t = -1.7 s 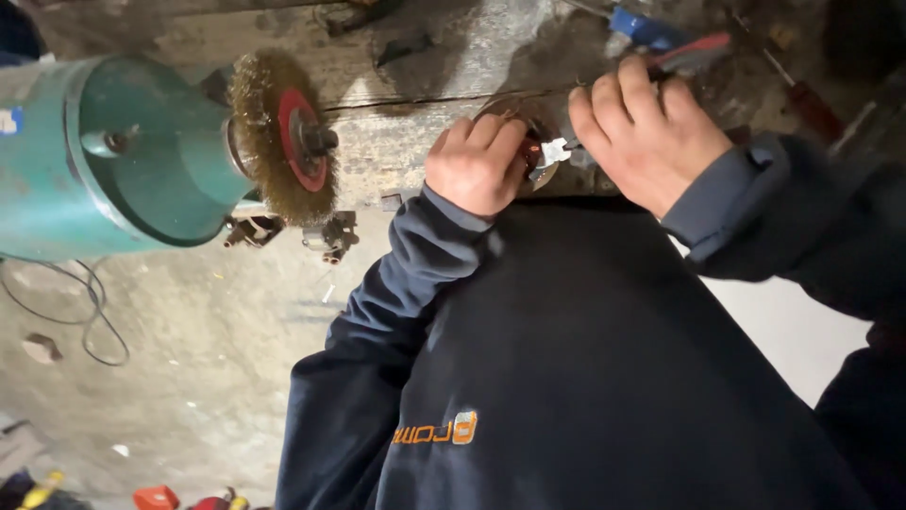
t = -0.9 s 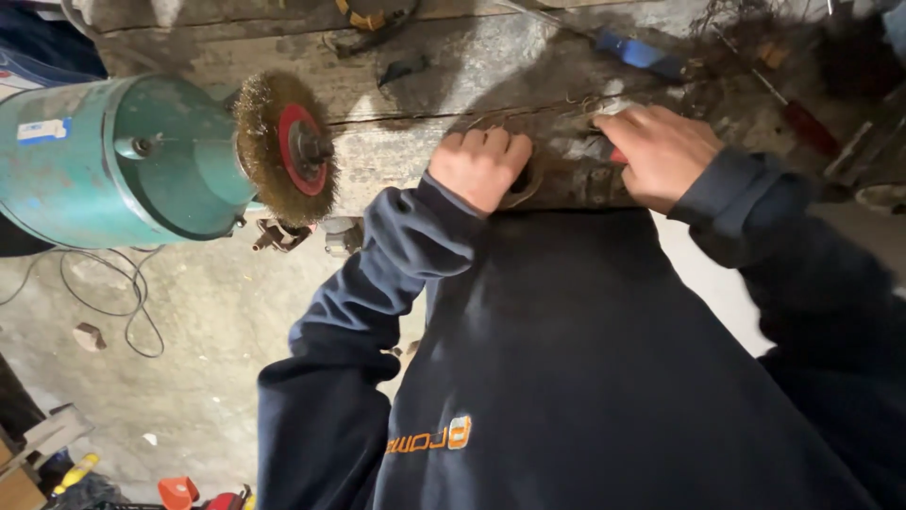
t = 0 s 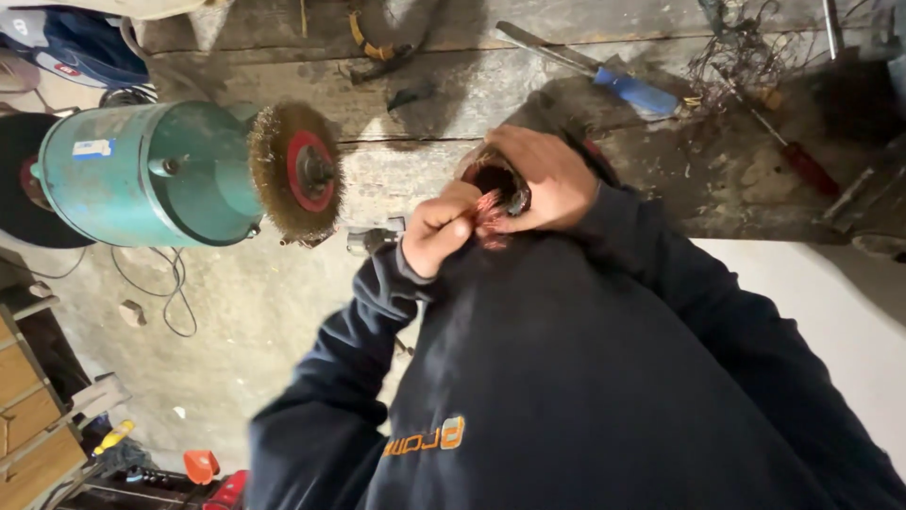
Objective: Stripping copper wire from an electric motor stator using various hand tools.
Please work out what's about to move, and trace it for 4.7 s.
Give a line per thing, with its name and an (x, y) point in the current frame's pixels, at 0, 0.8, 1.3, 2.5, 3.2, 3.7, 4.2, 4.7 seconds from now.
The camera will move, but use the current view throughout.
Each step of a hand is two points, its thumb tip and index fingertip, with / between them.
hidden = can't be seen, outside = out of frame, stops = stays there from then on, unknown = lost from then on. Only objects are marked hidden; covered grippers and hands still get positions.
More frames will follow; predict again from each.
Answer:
electric motor stator: (494, 181) (467, 195) (466, 184) (514, 191) (507, 203) (498, 191) (524, 201) (519, 200)
red and black pliers: (595, 153) (595, 153) hidden (614, 226) (575, 211) (550, 192) (573, 235) (570, 231)
bundle of copper wire: (487, 213) (527, 252) (495, 192) (468, 182) (479, 186) (447, 192) (512, 169) (493, 155)
left hand: (477, 228)/(482, 242) (527, 261)/(490, 268) (505, 219)/(514, 223) (506, 185)/(516, 171) (512, 196)/(517, 184) (493, 214)/(495, 209) (537, 200)/(528, 183) (527, 171)/(525, 165)
right hand: (494, 224)/(492, 138) (468, 199)/(450, 161) (488, 225)/(443, 187) (609, 254)/(619, 208) (612, 222)/(563, 169) (560, 203)/(538, 157) (560, 255)/(582, 221) (556, 254)/(568, 240)

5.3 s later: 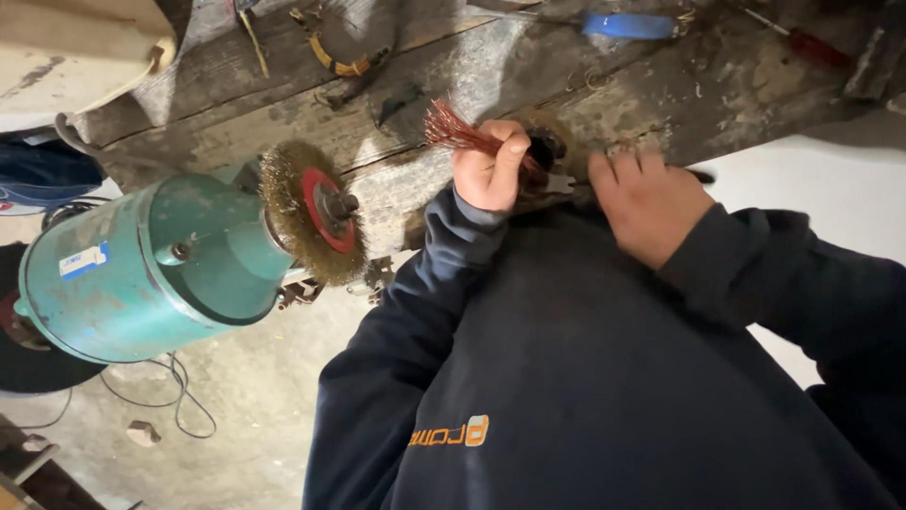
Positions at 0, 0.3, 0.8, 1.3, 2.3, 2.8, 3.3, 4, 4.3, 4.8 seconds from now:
red and black pliers: (602, 184) (591, 197) (605, 180) (632, 174) (660, 108) stops
bundle of copper wire: (481, 142) (477, 148) (469, 150) (409, 279) (445, 327) (375, 416) (362, 390) (421, 392) (424, 407) (425, 411)
left hand: (525, 138)/(525, 142) (507, 136)/(514, 137) (486, 146)/(497, 143) (491, 238)/(475, 245) (499, 389)/(484, 367) (363, 428)/(389, 406) (348, 423)/(347, 368) (419, 405)/(407, 391) (417, 399)/(433, 401) (416, 429)/(399, 421)
right hand: (617, 200)/(600, 149) (602, 219)/(591, 169) (621, 188)/(604, 140) (642, 198)/(639, 130) (470, 314)/(462, 307) (379, 428)/(380, 412) (382, 407)/(363, 375) (431, 410)/(437, 391) (425, 406)/(421, 391) (437, 408)/(446, 409)

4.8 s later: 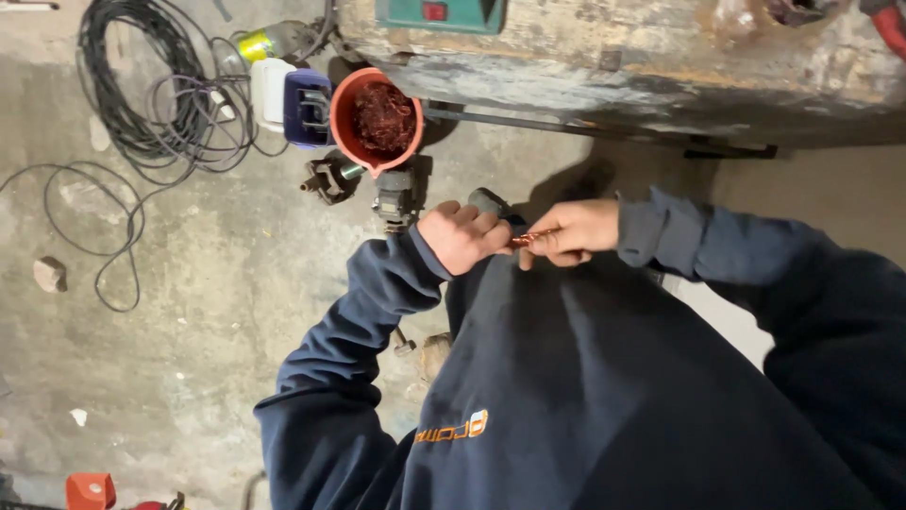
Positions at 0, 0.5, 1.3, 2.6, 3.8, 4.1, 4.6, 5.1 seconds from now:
electric motor stator: (786, 10) (786, 10) (786, 10) (765, 26) (793, 1) outside outside outside
red and black pliers: (889, 25) (889, 25) (889, 25) (871, 20) outside outside outside outside
bundle of copper wire: (521, 239) (468, 201) hidden hidden hidden hidden hidden hidden
left hand: (511, 248)/(494, 233) (454, 216)/(466, 225) (570, 196)/(572, 185) (730, 15)/(734, 6) (760, 3)/(753, 1) outside stops
right hand: (534, 243)/(529, 262) (530, 217)/(525, 184) (684, 207)/(690, 198) (882, 15)/outside outside outside outside outside

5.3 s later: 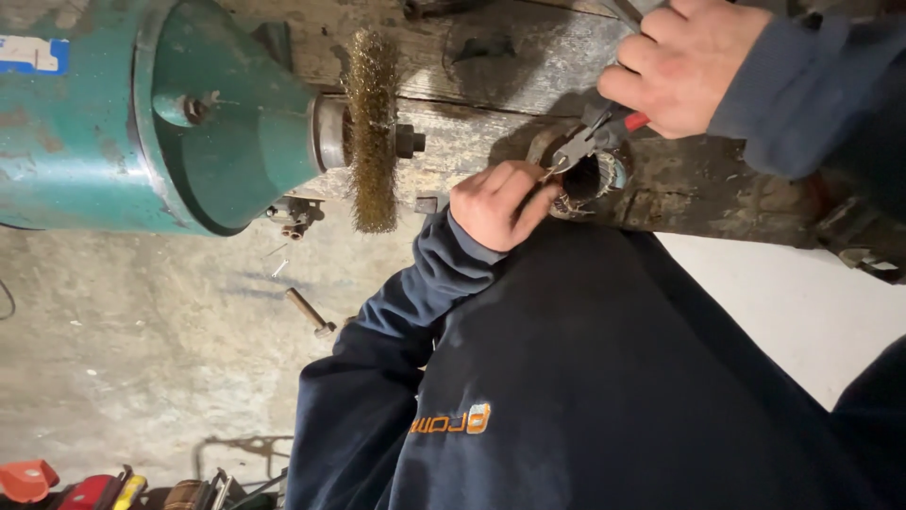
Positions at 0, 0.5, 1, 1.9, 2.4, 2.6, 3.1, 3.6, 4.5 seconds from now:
red and black pliers: (614, 118) (634, 113) (675, 84) (678, 155) stops
blue-handled screwdriver: (626, 14) (626, 14) (626, 14) (626, 14) (683, 103) (616, 186) (590, 162) (617, 148) (537, 260)
left hand: (553, 191)/(537, 173) (575, 207)/(550, 131) (560, 170)/(557, 147) (478, 196)/(492, 152) (555, 225)/(609, 121) (561, 228)/(604, 135) (572, 242)/(536, 159) (559, 262)/(542, 182) (550, 220)/(601, 154)
right hand: (649, 97)/(631, 76) (654, 135)/(666, 111) (652, 112)/(685, 86) (676, 130)/(709, 88) (701, 158)/(705, 139) (620, 233)/(626, 200) (603, 209)/(618, 145) (645, 208)/(627, 157) (550, 320)/(567, 282)

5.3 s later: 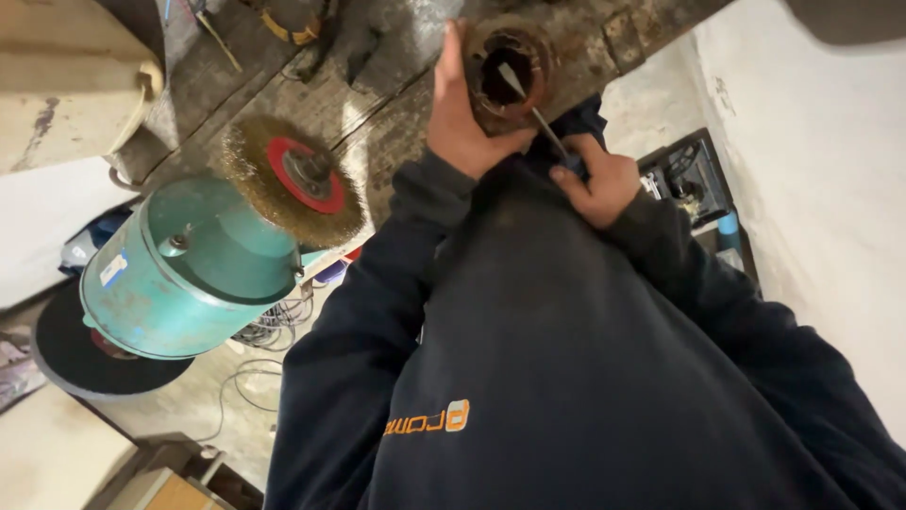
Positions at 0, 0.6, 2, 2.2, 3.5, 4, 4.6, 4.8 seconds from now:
electric motor stator: (508, 75) (501, 83) (512, 78) (522, 73) (492, 48) (509, 65) stops
blue-handled screwdriver: (558, 147) (553, 133) (609, 58) (599, 45) outside stops
left hand: (530, 128)/(448, 31) (522, 139)/(434, 45) (522, 119)/outside (533, 103)/outside (529, 54)/(507, 38) (540, 80)/(478, 46) (500, 79)/(459, 48) (535, 83)/(479, 58)
right hand: (556, 176)/(569, 147) (549, 161)/(572, 148) (683, 32)/outside outside (535, 1)/outside (553, 97)/(480, 32) (511, 75)/(479, 38) (548, 76)/(501, 46)

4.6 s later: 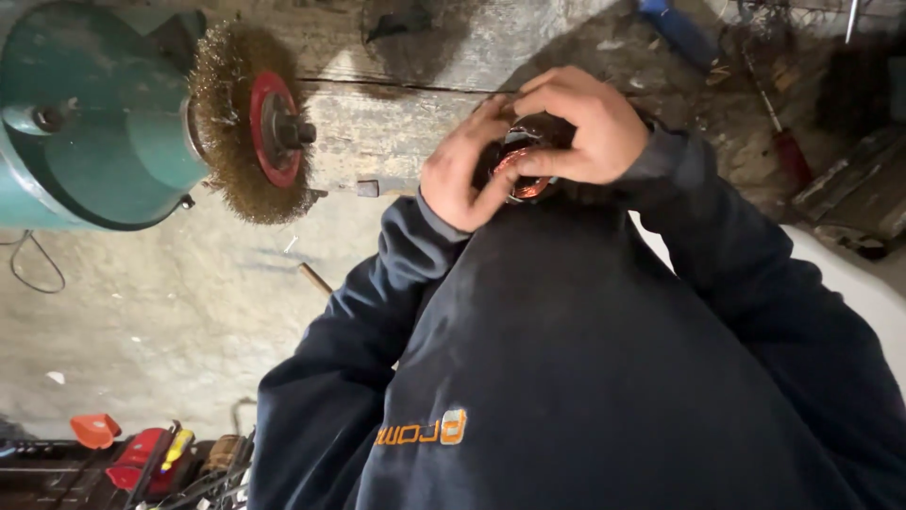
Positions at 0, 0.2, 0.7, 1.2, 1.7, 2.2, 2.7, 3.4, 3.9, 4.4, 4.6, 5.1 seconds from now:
electric motor stator: (527, 156) (528, 156) (534, 152) (531, 159) (526, 163) (529, 161) (506, 162) (507, 155) (505, 159) (510, 159) (513, 158) (522, 157)
red and black pliers: (624, 126) (624, 126) (617, 115) (690, 121) (630, 136) (616, 142) (610, 160) (607, 156) (589, 178) (590, 181) (577, 174) (605, 151)
left hand: (512, 164)/(501, 117) (535, 192)/(511, 142) (542, 187)/(515, 161) (526, 154)/(521, 134) (525, 156)/(516, 143) (528, 165)/(516, 151) (528, 189)/(498, 116) (518, 202)/(512, 112) (498, 159)/(510, 104) (498, 140)/(514, 116) (496, 134)/(507, 115) (513, 171)/(533, 121)
right hand: (521, 167)/(518, 117) (546, 190)/(530, 140) (588, 147)/(607, 88) (654, 178)/(640, 141) (669, 148)/(628, 87) (623, 137)/(604, 88) (651, 173)/(615, 143) (634, 170)/(609, 121) (611, 208)/(584, 178) (615, 179)/(600, 129) (596, 192)/(584, 140) (608, 193)/(606, 134)

